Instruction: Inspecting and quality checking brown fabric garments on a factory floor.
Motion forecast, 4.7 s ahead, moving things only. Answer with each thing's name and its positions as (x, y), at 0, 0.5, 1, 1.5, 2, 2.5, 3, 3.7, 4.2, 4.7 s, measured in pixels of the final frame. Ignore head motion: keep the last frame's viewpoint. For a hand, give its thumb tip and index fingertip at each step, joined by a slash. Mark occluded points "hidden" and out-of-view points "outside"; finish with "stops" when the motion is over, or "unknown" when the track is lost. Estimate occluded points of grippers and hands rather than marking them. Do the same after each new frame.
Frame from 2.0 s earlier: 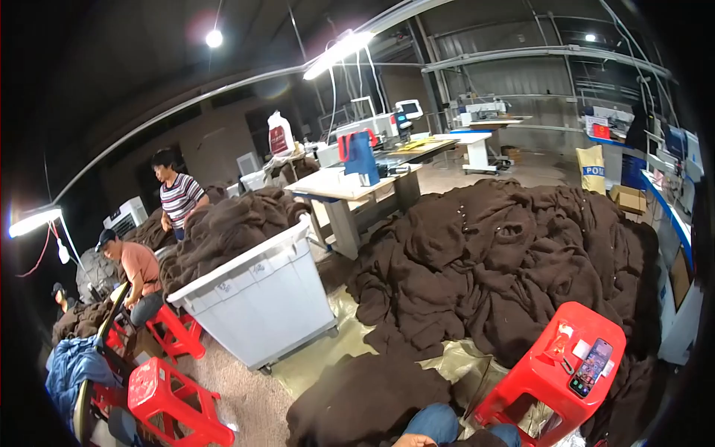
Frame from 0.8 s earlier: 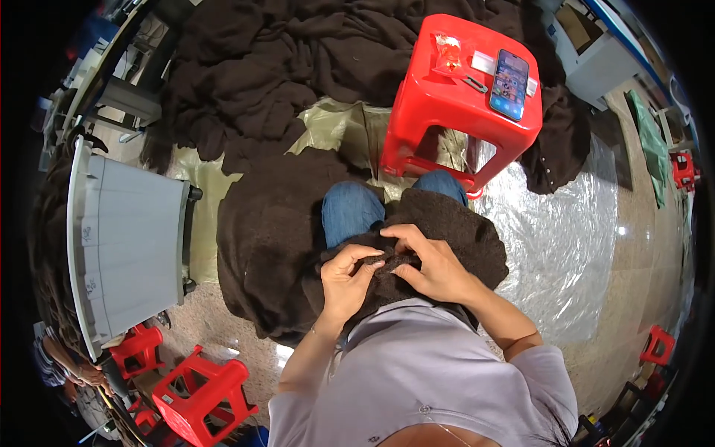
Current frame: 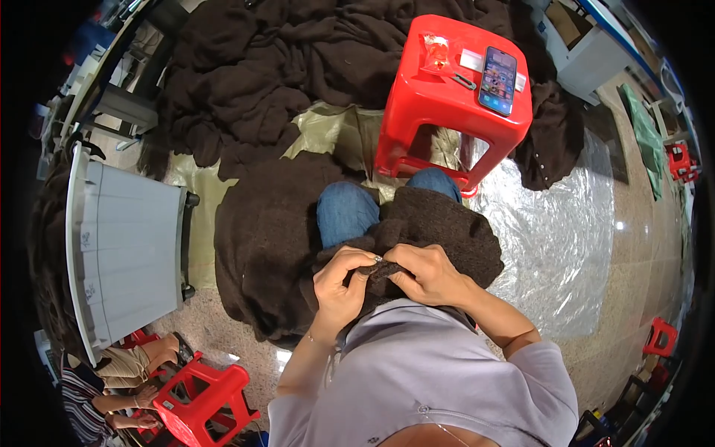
brown knit cardigan with buttons: (425, 235) (423, 234) (442, 246) (454, 255) (421, 255) (414, 248) (422, 246) (434, 228) (432, 225) (415, 250)
left hand: (369, 261)/(368, 258) (375, 266)/(378, 251) (362, 269)/(363, 262) (427, 244)/(425, 234) (390, 234)/(392, 226) (333, 226)/(336, 216) (354, 220)/(364, 219) (404, 238)/(402, 227) (393, 243)/(389, 239) (368, 242)/(369, 236)
right hand: (392, 275)/(397, 266) (392, 262)/(395, 251) (512, 230)/(514, 233) (436, 236)/(435, 222) (401, 237)/(407, 233) (459, 226)/(464, 212) (493, 224)/(493, 214) (421, 245)/(418, 237) (408, 254)/(417, 250) (454, 196)/(454, 191)

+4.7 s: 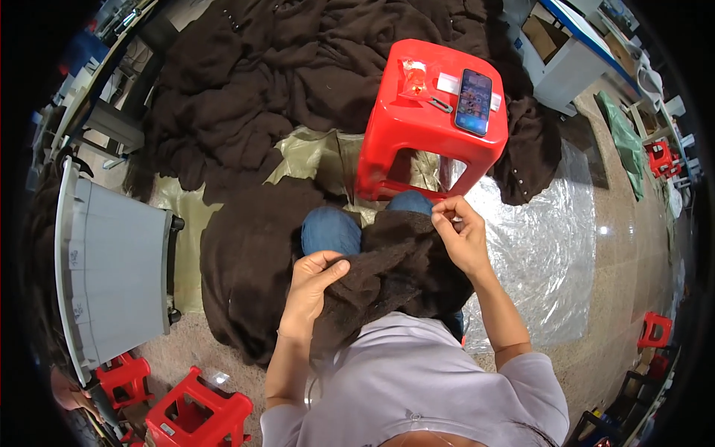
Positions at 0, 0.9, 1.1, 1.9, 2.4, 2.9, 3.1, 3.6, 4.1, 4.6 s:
brown knit cardigan with buttons: (397, 270) (394, 278) (395, 283) (402, 267) (411, 258) (409, 257) (408, 257) (408, 260) (412, 248) (414, 245)
left hand: (351, 264)/(352, 259) (377, 263)/(372, 250) (377, 256)/(371, 246) (328, 255)/(335, 247) (379, 253)/(385, 247) (367, 248)/(373, 243) (379, 255)/(383, 249) (383, 269)/(378, 260) (374, 265)/(375, 262) (375, 260)/(383, 254)
right hand: (432, 217)/(432, 212) (380, 238)/(384, 243) (380, 244)/(382, 246) (456, 243)/(459, 230) (432, 273)/(431, 268) (413, 307)/(403, 302) (408, 289)/(402, 278) (404, 279)/(395, 263) (389, 275)/(397, 271) (392, 273)/(394, 263)

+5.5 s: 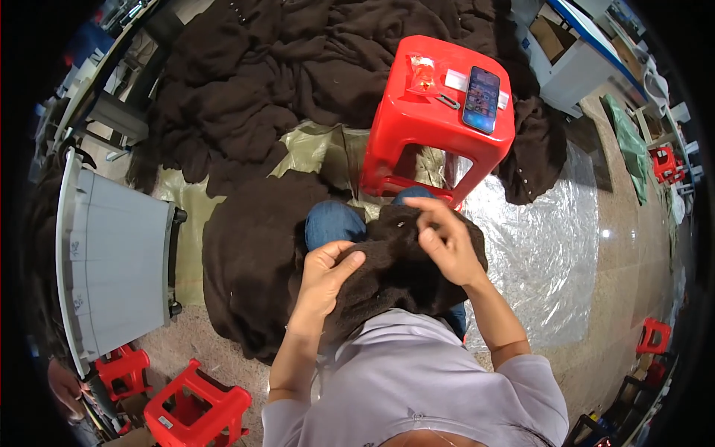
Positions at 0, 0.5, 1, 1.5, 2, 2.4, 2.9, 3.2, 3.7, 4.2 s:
brown knit cardigan with buttons: (397, 270) (397, 274) (401, 266) (415, 260) (412, 261) (420, 241) (418, 239) (418, 240) (419, 238) (431, 241)
left hand: (361, 255)/(364, 249) (376, 260)/(376, 252) (333, 247)/(338, 241) (354, 266)/(354, 263) (374, 246)/(383, 244) (375, 250)/(381, 250) (377, 247)/(382, 247) (384, 261)/(378, 252) (381, 261)/(379, 258) (383, 270)/(366, 225)
right hand: (418, 237)/(413, 213) (383, 245)/(389, 248) (451, 248)/(449, 231) (473, 241)/(478, 230) (458, 268)/(453, 255) (402, 270)/(397, 263) (400, 270)/(397, 262) (407, 271)/(393, 256) (393, 267)/(400, 262) (395, 286)/(387, 257)

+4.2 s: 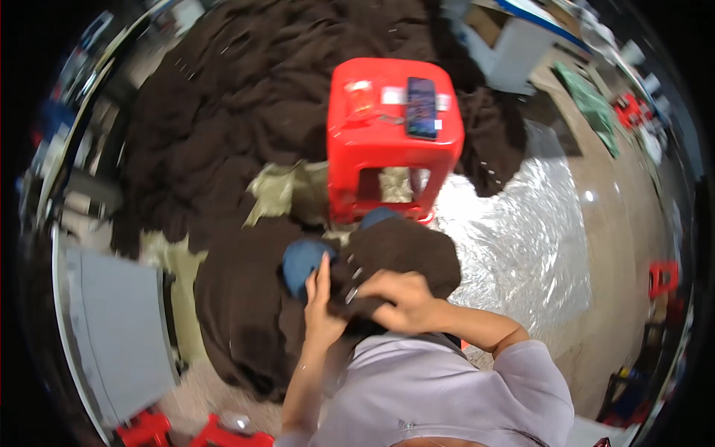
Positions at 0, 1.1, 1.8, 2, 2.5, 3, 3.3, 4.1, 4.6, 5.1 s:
brown knit cardigan with buttons: (397, 259) (574, 238) (486, 74) (486, 74) (486, 74) hidden hidden hidden hidden hidden
brown knit cardigan with buttons: (246, 302) (246, 302) (246, 302) (246, 302) (246, 302) (230, 343) (267, 324) (221, 413) (330, 350) (335, 331)
left hand: (359, 296)/(333, 258) (315, 291)/(314, 284) (286, 314)/(286, 310) (280, 323)/(269, 317) (265, 331)/(256, 327) (310, 312)/(281, 301) (279, 350)/(251, 336) outside/(183, 400) (258, 312)/(257, 294) (251, 332)/(250, 329)
right hand: (369, 310)/(351, 285) (608, 197)/(610, 187) (474, 196)/(478, 179) (439, 282)/(440, 267) (445, 262)/(443, 253) (317, 295)/(305, 282) (334, 241)/(331, 234) (313, 335)/(288, 318) (432, 241)/(424, 233) (459, 238)/(453, 230)

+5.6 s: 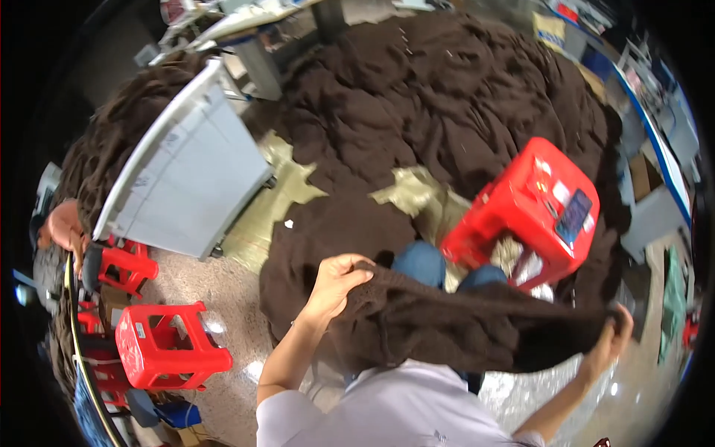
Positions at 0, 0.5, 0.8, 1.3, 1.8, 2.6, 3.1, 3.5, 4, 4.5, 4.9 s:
brown knit cardigan with buttons: (441, 324) (454, 318) (453, 316) (457, 310) (452, 311) (454, 309) (454, 307) (437, 321) stops
left hand: (370, 276)/(372, 268) (426, 307)/(432, 299) (425, 295)/(427, 287) (430, 306)/(435, 299) (427, 312)/(432, 307) (428, 317)/(434, 313) (426, 307)/(436, 307) (416, 301)/(418, 298) (432, 311)/(434, 303) (430, 304)/(431, 298) (429, 299)/(434, 290)
right hand: (607, 319)/(612, 305) (437, 335)/(432, 325) (438, 332)/(441, 320) (445, 321)/(447, 313) (438, 329)/(449, 323) (438, 332)/(451, 327) (435, 322)/(446, 312) (476, 300)/(481, 294) (444, 303)/(448, 301) stops

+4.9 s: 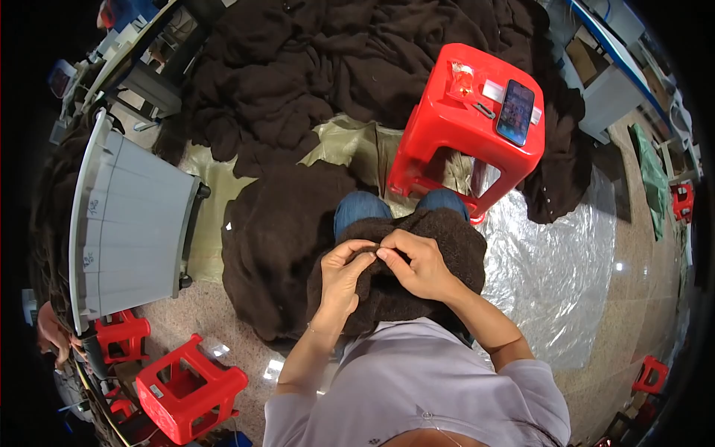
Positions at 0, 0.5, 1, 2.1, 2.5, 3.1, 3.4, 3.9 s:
brown knit cardigan with buttons: (400, 274) (361, 294) (364, 302) (395, 274) (370, 318) (347, 318) (347, 312) (358, 306)
left hand: (374, 255)/(375, 244) (363, 249)/(363, 238) (347, 274)/(349, 268) (351, 258)/(357, 249) (363, 266)/(360, 258) (343, 266)/(336, 263) (353, 266)/(347, 260) (352, 266)/(346, 261)
right hand: (384, 252)/(387, 251) (373, 255)/(376, 255) (404, 265)/(406, 253) (377, 273)/(375, 267) (379, 263)/(367, 257) (354, 272)/(363, 266) (366, 267)/(356, 259) (368, 260)/(366, 259)

